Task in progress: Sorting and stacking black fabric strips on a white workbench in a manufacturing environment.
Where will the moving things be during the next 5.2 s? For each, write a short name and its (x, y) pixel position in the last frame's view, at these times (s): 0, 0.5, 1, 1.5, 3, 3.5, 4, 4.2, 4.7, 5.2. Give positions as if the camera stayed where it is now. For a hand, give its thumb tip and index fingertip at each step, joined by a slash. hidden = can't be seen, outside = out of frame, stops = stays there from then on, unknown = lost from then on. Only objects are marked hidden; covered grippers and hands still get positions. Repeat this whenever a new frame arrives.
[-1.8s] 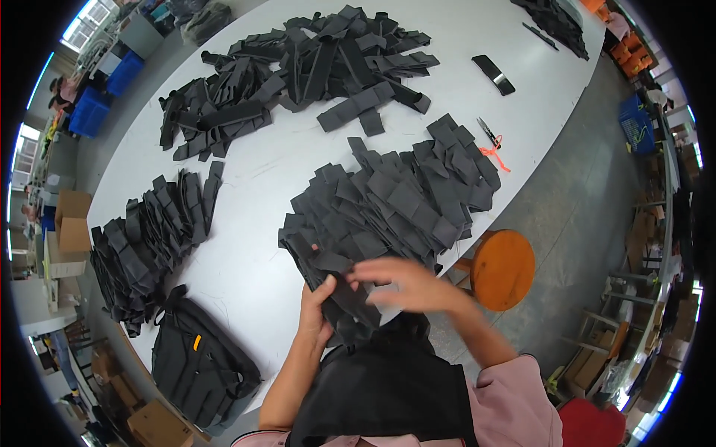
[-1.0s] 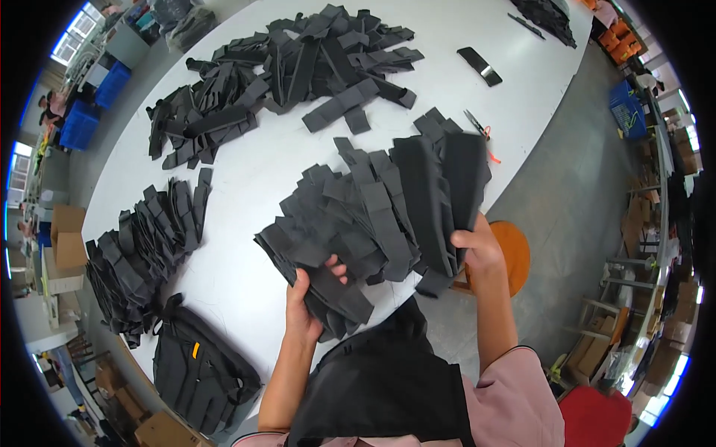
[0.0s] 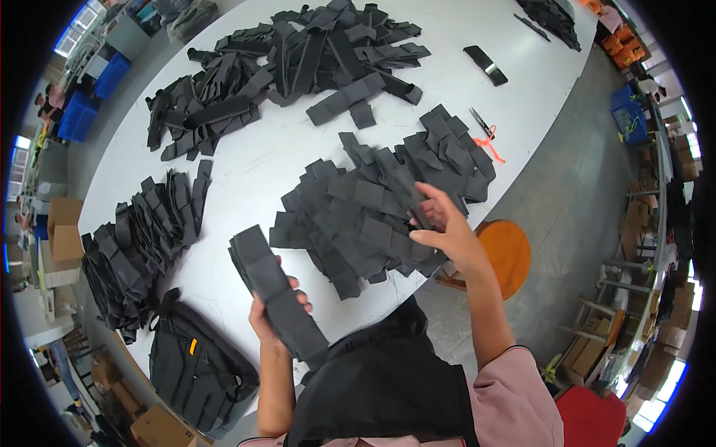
thick bundle of black fabric strips: (277, 295) (282, 290) (301, 271) (277, 297) (265, 309) (274, 295) (243, 328) (245, 323) (245, 328) (237, 327)
left hand: (252, 293)/(279, 262) (258, 288)/(296, 271) (315, 289)/(312, 255) (283, 292)/(288, 275) (265, 305)/(276, 286) (298, 310)/(279, 279) (242, 332)/(263, 305) stops
right hand: (412, 240)/(418, 188) (424, 209)/(441, 165) (314, 318)/(323, 259) (368, 295)/(373, 277) (442, 222)/(428, 208) (309, 340)/(312, 292) (383, 224)/(391, 193) (355, 226)/(373, 193) (391, 235)/(410, 210) (407, 274)/(410, 247)

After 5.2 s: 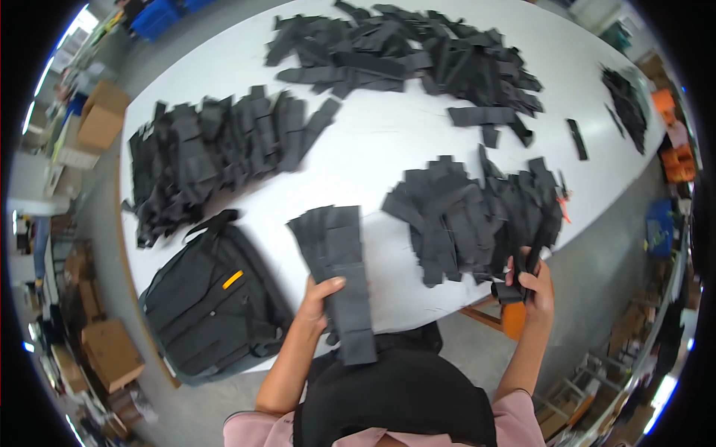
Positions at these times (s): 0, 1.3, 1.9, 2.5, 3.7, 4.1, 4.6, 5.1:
thick bundle of black fabric strips: (339, 277) (219, 139) (251, 123) (221, 144) stops
single black fabric strip: hidden (283, 221) (375, 250) (375, 250) (367, 235) (403, 224) hidden hidden
small bundle of black fabric strips: hidden hidden hidden hidden (403, 235) (403, 235) (378, 263) (371, 294)
left hand: (341, 280)/(351, 264) (223, 130)/(225, 123) (262, 123)/(232, 95) (233, 119)/(210, 92) (184, 174)/(162, 158) (335, 271)/(320, 252) (379, 259)/(390, 253) (353, 271)/(391, 289)
right hand: (508, 273)/(509, 255) (321, 217)/(307, 210) (254, 176)/(262, 143) (267, 149)/(293, 122) (369, 270)/(377, 239) (403, 256)/(419, 219) (391, 289)/(391, 251) (396, 289)/(376, 293)

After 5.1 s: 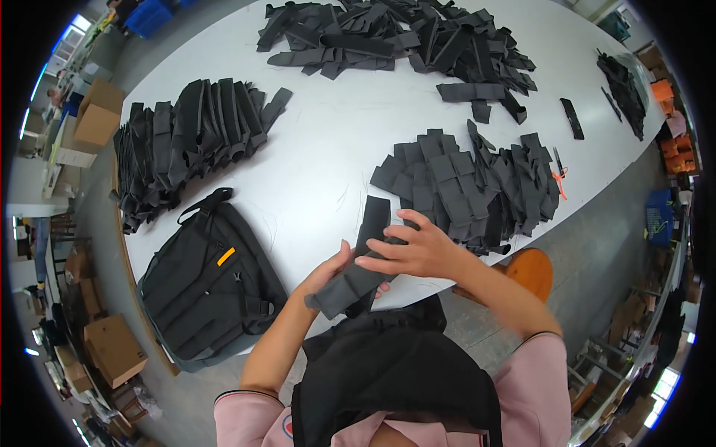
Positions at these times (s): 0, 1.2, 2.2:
small bundle of black fabric strips: (362, 261) (356, 251) (352, 243)
left hand: (344, 238)/(383, 258) (361, 240)/(366, 228) (369, 248)/(369, 236)
right hand: (388, 256)/(366, 258) (457, 213)/(473, 186) (362, 300)/(369, 259)

